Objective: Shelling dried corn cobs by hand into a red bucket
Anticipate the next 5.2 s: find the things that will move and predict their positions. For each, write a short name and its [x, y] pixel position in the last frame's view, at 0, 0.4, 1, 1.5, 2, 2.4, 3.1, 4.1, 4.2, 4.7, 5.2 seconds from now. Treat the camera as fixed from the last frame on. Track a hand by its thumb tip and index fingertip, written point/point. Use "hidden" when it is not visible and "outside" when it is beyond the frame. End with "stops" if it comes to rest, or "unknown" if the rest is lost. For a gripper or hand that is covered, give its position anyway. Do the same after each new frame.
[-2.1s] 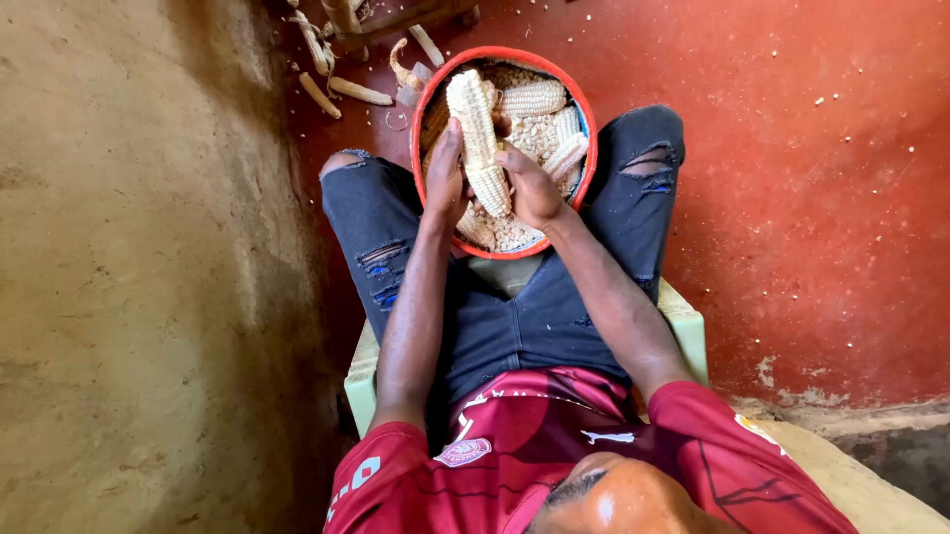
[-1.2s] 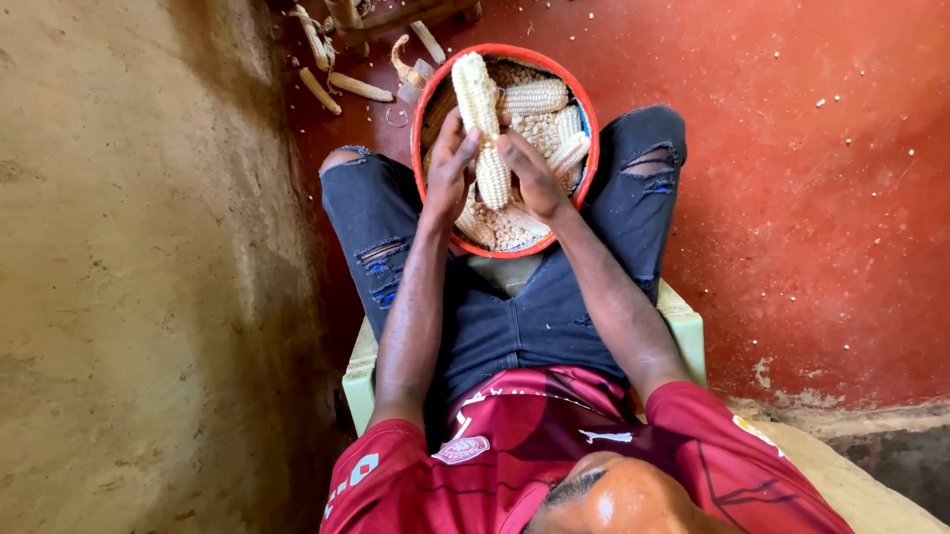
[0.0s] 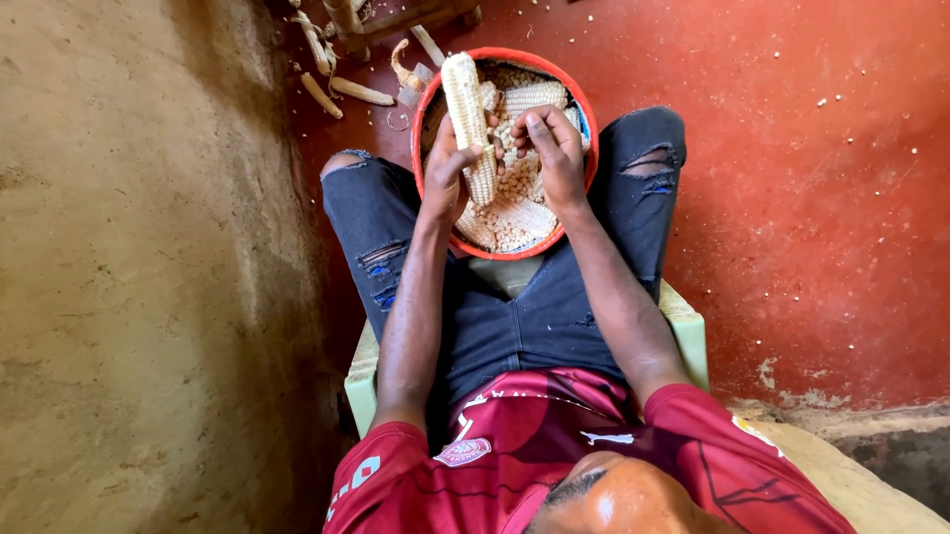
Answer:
dried white corn cob: [469, 128] [468, 130] [474, 129] [466, 133] [459, 134] [473, 135] [492, 136] [495, 135] [500, 137] [499, 137] [491, 135]
left hand: [479, 152]/[475, 109] [483, 143]/[475, 111] [480, 144]/[482, 109] [480, 148]/[475, 117] [472, 138]/[467, 123] [471, 121]/[478, 87] [481, 122]/[500, 112] [480, 126]/[485, 105] [487, 127]/[490, 102] [492, 127]/[492, 101] [467, 136]/[474, 120]
right hand: [532, 113]/[519, 125] [525, 117]/[516, 127] [521, 120]/[513, 127] [520, 121]/[511, 130] [516, 123]/[507, 133] [483, 165]/[471, 139] [493, 157]/[482, 138] [493, 156]/[485, 118] [492, 163]/[488, 122] [492, 155]/[484, 128] [475, 154]/[476, 131]

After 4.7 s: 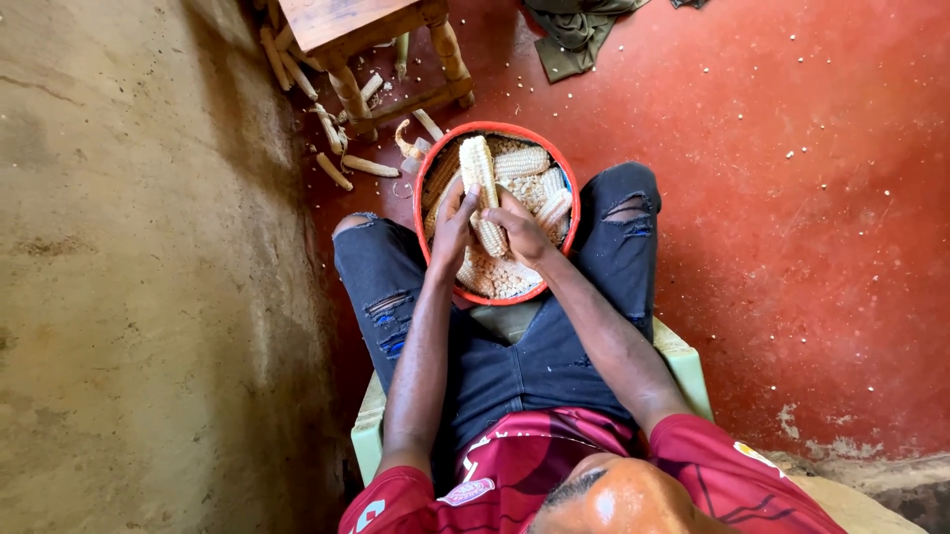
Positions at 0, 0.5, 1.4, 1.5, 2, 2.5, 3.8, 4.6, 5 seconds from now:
dried white corn cob: [484, 194] [479, 194] [477, 205] [481, 204] [487, 204] [446, 174] [445, 193] [443, 195] [454, 189]
left hand: [477, 186]/[477, 165] [457, 196]/[463, 182] [472, 196]/[470, 179] [473, 194]/[471, 177] [477, 199]/[480, 183] [440, 175]/[441, 157] [463, 207]/[461, 197] [451, 201]/[457, 199] [459, 222]/[469, 189]
right hand: [478, 209]/[469, 187] [465, 211]/[465, 192] [475, 219]/[464, 191] [473, 217]/[466, 189] [481, 223]/[474, 191] [463, 196]/[444, 200] [455, 243]/[453, 233] [448, 249]/[461, 252] [454, 234]/[456, 217]

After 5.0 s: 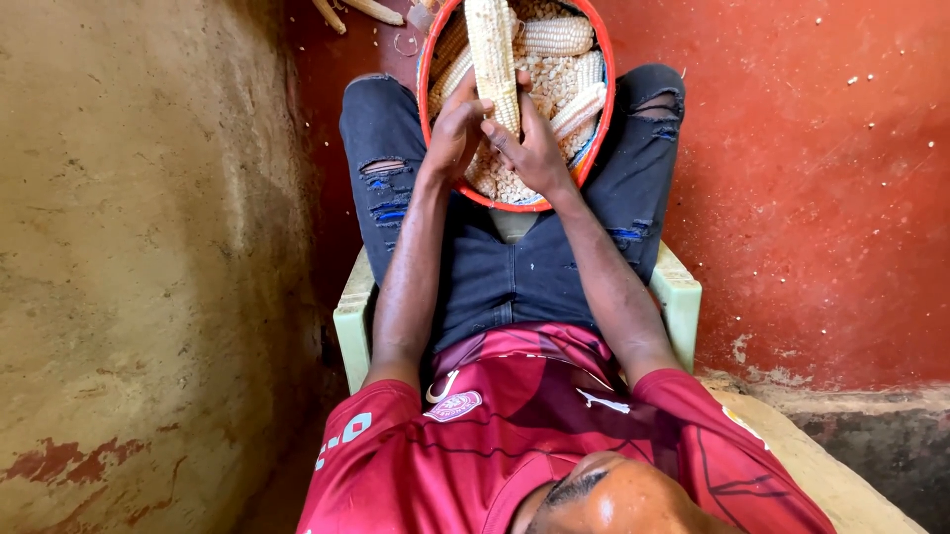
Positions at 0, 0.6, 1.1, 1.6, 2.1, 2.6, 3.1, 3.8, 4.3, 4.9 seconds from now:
dried white corn cob: [493, 64] [492, 63] [481, 69] [496, 83] [508, 82] [524, 57] [512, 59] [510, 65] [497, 75] [480, 67]
left hand: [492, 107]/[509, 67] [487, 90]/[506, 60] [495, 89]/[498, 68] [508, 106]/[520, 52] [500, 89]/[505, 61] [485, 76]/[500, 42] [491, 80]/[498, 47] [495, 88]/[501, 54] [480, 79]/[487, 59] [465, 71]/[466, 44]
right hand: [485, 122]/[488, 99] [490, 126]/[486, 105] [481, 130]/[486, 103] [503, 128]/[489, 96] [504, 122]/[496, 92] [505, 89]/[505, 66] [493, 89]/[494, 59] [498, 94]/[495, 62] [493, 104]/[491, 49] [483, 104]/[479, 49]

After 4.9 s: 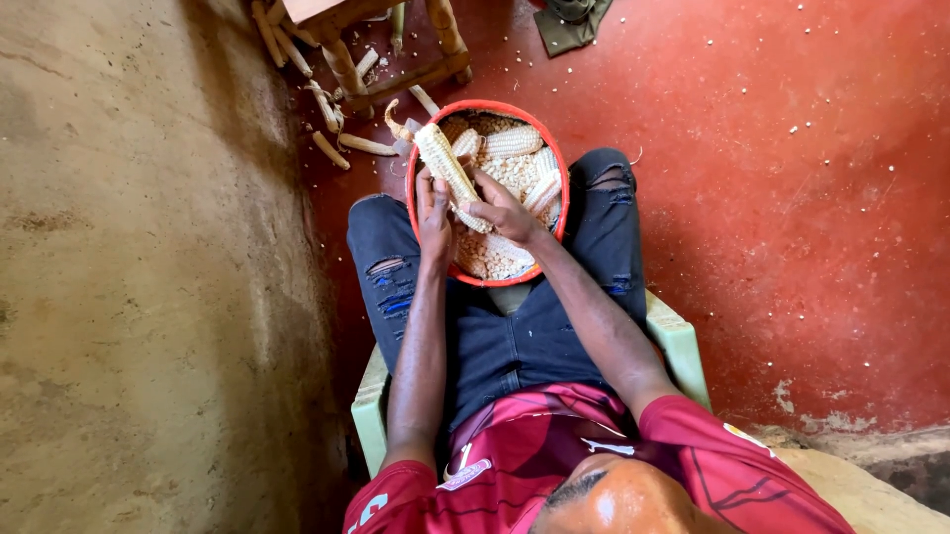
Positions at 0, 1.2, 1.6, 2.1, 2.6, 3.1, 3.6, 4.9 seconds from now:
left hand: [441, 182]/[440, 163] [445, 183]/[423, 163] [465, 190]/[454, 157] [465, 190]/[448, 167] [458, 202]/[452, 173] [465, 203]/[454, 168] [461, 192]/[462, 169] [457, 200]/[449, 172]
right hand: [459, 204]/[450, 164] [477, 192]/[460, 188] [470, 183]/[463, 169] [490, 169]/[485, 160] [487, 171]/[480, 169] stops

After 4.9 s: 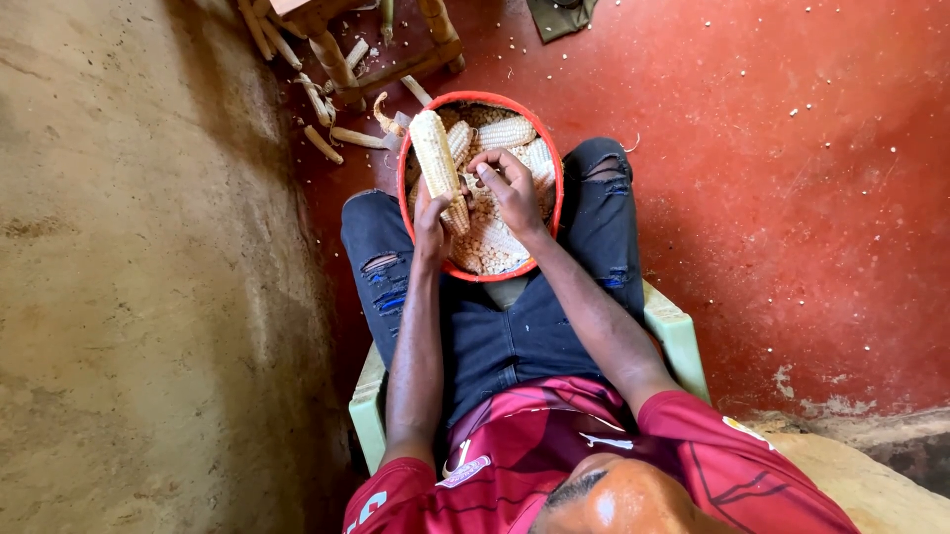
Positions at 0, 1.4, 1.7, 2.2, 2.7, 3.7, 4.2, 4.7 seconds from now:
dried white corn cob: [438, 171] [435, 176] [419, 172] [455, 173] [464, 159] [464, 165] stops
left hand: [452, 193]/[443, 164] [455, 198]/[442, 171] [429, 178]/[424, 162] [449, 180]/[465, 166] [440, 178]/[442, 151] [455, 182]/[456, 156] stops
right hand: [479, 163]/[471, 162] [477, 164]/[471, 163] [468, 174]/[468, 172] [459, 219]/[449, 173] [466, 190]/[458, 157] [467, 199]/[459, 158] stops

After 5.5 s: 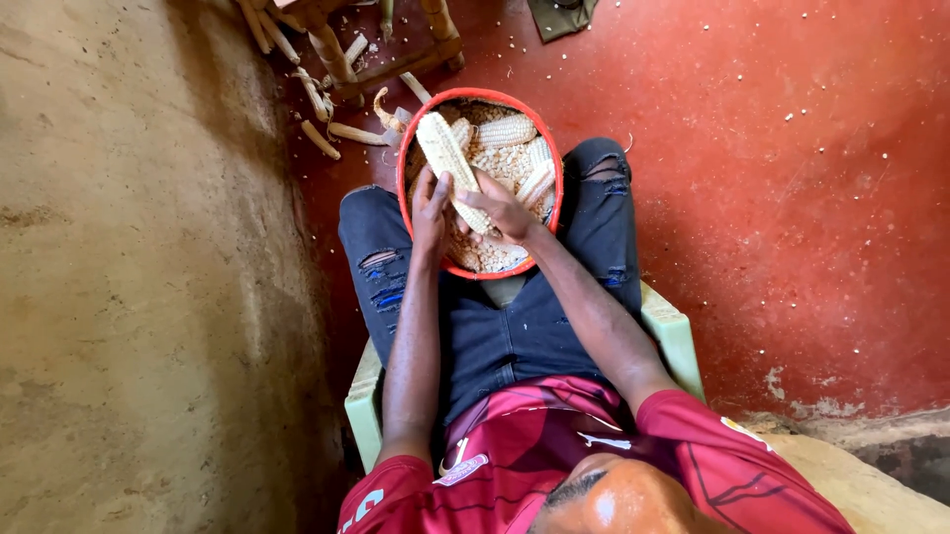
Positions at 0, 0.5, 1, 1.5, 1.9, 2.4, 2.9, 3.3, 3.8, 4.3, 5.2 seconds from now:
dried white corn cob: [453, 171] [453, 158] [432, 160] [438, 163] [439, 159] [436, 162] [431, 165] [432, 164] [439, 164] [437, 160] [431, 170]
left hand: [452, 176]/[452, 157] [474, 188]/[461, 154] [435, 177]/[430, 155] [461, 185]/[440, 159] [452, 188]/[439, 152] [458, 181]/[441, 155] [446, 179]/[435, 163] [452, 181]/[441, 165] [462, 186]/[444, 158] [465, 194]/[440, 155] [419, 175]/[436, 146]
right hand: [461, 197]/[446, 177] [480, 157]/[468, 173] [491, 151]/[475, 155] [482, 157]/[473, 160] [479, 158]/[472, 161] [478, 159]/[470, 161] [479, 158]/[472, 162] [480, 158]/[472, 161] [479, 157]/[472, 160] [479, 158]/[471, 161] [447, 218]/[444, 178]

